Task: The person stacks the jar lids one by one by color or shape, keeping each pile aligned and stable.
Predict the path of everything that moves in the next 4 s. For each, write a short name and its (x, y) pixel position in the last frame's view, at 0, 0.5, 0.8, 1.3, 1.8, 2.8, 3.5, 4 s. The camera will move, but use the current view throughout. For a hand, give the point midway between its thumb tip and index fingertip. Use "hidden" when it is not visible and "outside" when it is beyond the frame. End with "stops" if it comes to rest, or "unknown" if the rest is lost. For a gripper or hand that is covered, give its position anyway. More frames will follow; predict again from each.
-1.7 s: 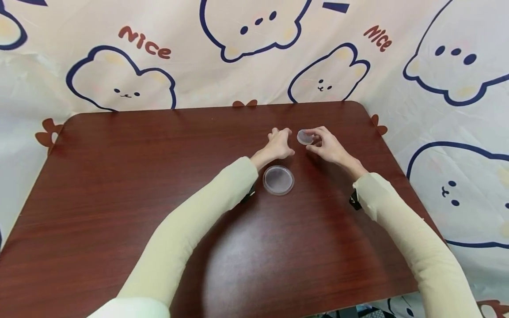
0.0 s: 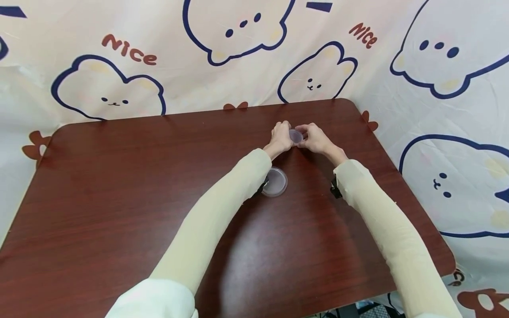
small translucent lid: (295, 136) (291, 136) (288, 138) (284, 143) (280, 152) (271, 175) (270, 180) (271, 180)
left hand: (289, 136) (285, 137) (283, 139) (278, 143) (274, 152) (265, 174) (264, 179) (263, 179)
right hand: (291, 137) (287, 137) (285, 139) (282, 144) (279, 152) (271, 175) (269, 179) (269, 179)

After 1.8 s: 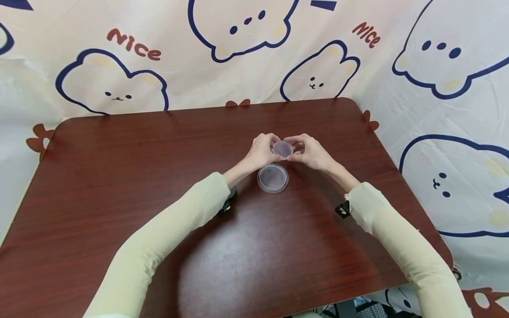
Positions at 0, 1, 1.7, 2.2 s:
small translucent lid: (282, 149) (273, 172) (272, 176) (273, 177)
left hand: (276, 149) (267, 171) (265, 176) (265, 176)
right hand: (281, 150) (273, 172) (271, 177) (271, 176)

